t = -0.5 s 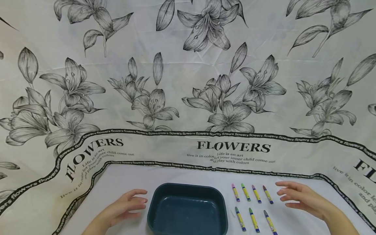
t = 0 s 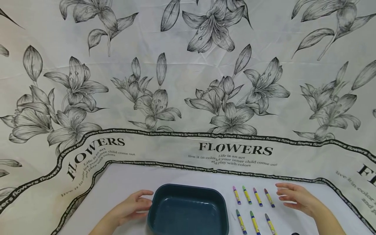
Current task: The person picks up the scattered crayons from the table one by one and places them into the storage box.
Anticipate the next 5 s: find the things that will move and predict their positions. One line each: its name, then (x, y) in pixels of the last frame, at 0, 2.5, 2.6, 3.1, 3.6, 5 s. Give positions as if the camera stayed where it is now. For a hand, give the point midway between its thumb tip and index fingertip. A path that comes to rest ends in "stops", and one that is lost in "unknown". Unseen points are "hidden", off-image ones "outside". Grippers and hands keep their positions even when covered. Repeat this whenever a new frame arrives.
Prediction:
red crayon with yellow wrapper: (269, 198) hidden (263, 189) (253, 184) (241, 181) (205, 192)

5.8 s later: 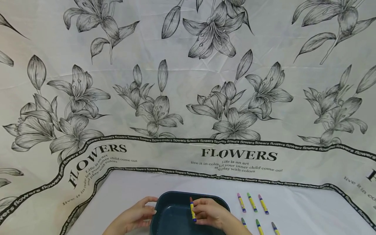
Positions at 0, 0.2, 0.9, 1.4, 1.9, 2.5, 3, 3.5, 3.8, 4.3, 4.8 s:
red crayon with yellow wrapper: (193, 210) (187, 215) (176, 222) (174, 222) (162, 225) stops
right hand: (196, 207) (191, 211) (181, 219) (180, 220) (181, 216) (193, 206) (205, 199) (218, 191) (228, 189) (239, 188) (246, 189)

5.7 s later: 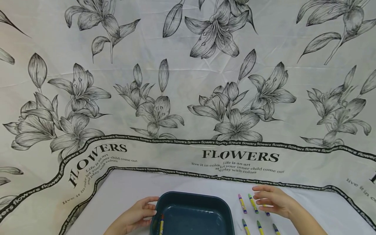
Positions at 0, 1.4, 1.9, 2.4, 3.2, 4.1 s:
purple crayon with yellow wrapper: (267, 211) (267, 211) (265, 207) (263, 204) (256, 196) (242, 195)
right hand: (257, 192) (270, 200) unknown

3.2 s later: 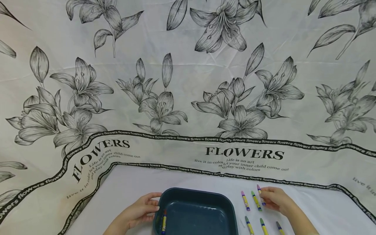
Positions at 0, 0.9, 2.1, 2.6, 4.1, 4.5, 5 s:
purple crayon with yellow wrapper: (261, 195) (246, 194) (226, 201) (215, 205) (194, 221) (195, 222) (170, 226)
right hand: (264, 192) (246, 190) (228, 196) (217, 200) (198, 220) stops

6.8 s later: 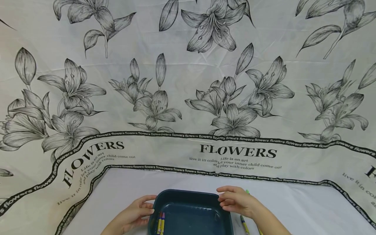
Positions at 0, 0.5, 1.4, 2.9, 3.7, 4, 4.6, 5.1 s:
light green crayon with yellow wrapper: (248, 193) (248, 193) (248, 193) (248, 193) (251, 199) (251, 198) (247, 194) (237, 192)
right hand: (222, 192) (232, 190) (246, 193) (257, 195) (255, 199) (256, 198) (251, 192) (240, 189)

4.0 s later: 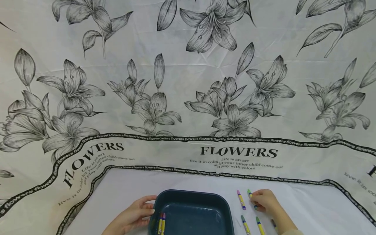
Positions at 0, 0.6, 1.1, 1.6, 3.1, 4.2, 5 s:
light green crayon with yellow wrapper: (252, 198) (247, 195) (238, 193) (230, 194) (197, 205) (184, 222) (169, 226)
right hand: (257, 198) (252, 192) (240, 189) (233, 192) (200, 202) (189, 220) (187, 220)

